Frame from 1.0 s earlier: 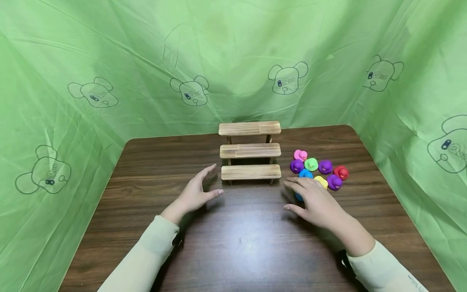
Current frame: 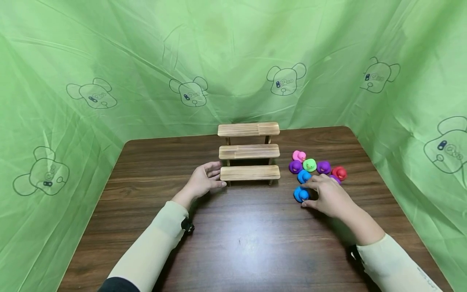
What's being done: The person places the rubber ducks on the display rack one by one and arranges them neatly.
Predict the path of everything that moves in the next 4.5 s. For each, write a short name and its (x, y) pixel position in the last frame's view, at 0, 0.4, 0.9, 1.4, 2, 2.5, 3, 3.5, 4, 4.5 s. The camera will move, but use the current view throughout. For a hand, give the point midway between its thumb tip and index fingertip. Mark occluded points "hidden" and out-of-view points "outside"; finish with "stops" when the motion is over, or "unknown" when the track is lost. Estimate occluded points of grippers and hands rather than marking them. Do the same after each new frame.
blue rubber duck: (301, 195) (300, 195) (300, 190) (293, 178) (283, 155) (273, 137) (251, 127) (235, 126) (229, 128) (229, 129)
right hand: (302, 197) (302, 198) (301, 192) (292, 179) (281, 157) (271, 137) (248, 126) (233, 125) (227, 128) (233, 128)

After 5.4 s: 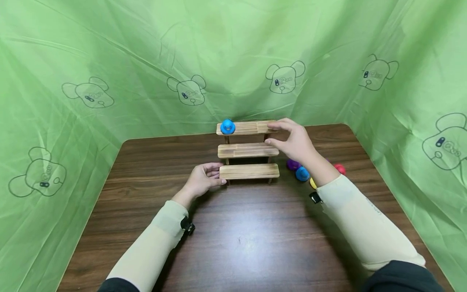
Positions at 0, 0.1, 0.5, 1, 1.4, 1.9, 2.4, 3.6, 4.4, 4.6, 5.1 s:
pink rubber duck: (298, 153) (298, 153) (298, 153) (298, 153) (298, 153) (298, 153) (298, 154) (294, 133) (272, 121) (265, 121) (253, 124)
right hand: (266, 134) (271, 135) (288, 141) (303, 145) (302, 149) (301, 152) (299, 153) (296, 130) (273, 118) (265, 117) (252, 120)

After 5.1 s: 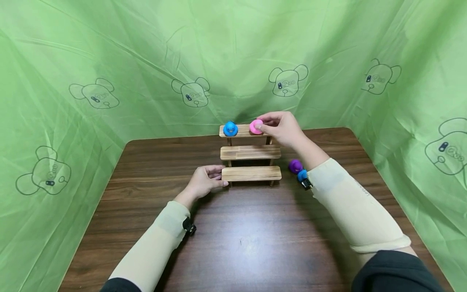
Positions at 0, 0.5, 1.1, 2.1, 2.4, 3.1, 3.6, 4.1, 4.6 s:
right hand: (255, 123) (247, 123) (246, 125) (250, 125) (257, 126) (281, 133) (295, 143) (297, 156) (296, 162)

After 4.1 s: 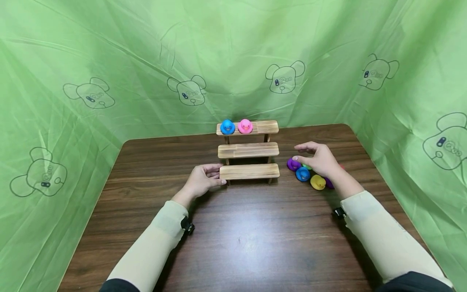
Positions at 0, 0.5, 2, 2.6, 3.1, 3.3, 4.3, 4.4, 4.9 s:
purple rubber duck: (293, 165) (293, 164) (293, 157) (292, 139) (290, 130) (287, 127) (269, 124) (266, 124) (263, 125)
right hand: (294, 153) (294, 159) (294, 156) (292, 136) (290, 128) (288, 124) (269, 122) (267, 122) (263, 123)

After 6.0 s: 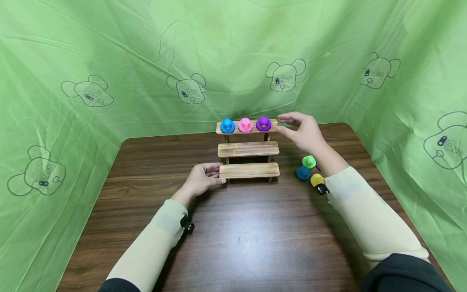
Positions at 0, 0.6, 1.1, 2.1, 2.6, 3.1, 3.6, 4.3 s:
green rubber duck: (309, 162) (309, 162) (309, 162) (309, 161) (309, 161) (309, 158) (306, 151) (289, 146)
right hand: (277, 122) (294, 133) (305, 144) (309, 160) (309, 160) (310, 156) (306, 150) (292, 144)

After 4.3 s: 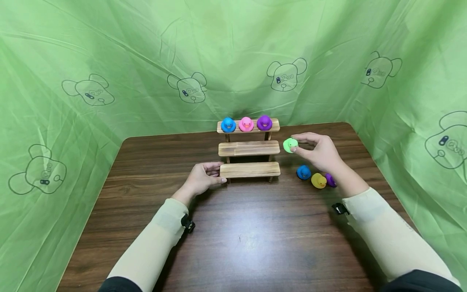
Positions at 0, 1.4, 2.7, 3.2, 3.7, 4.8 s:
green rubber duck: (290, 145) (242, 150) (230, 149) stops
right hand: (293, 143) (242, 148) (227, 148) (226, 148) (226, 148) (249, 150)

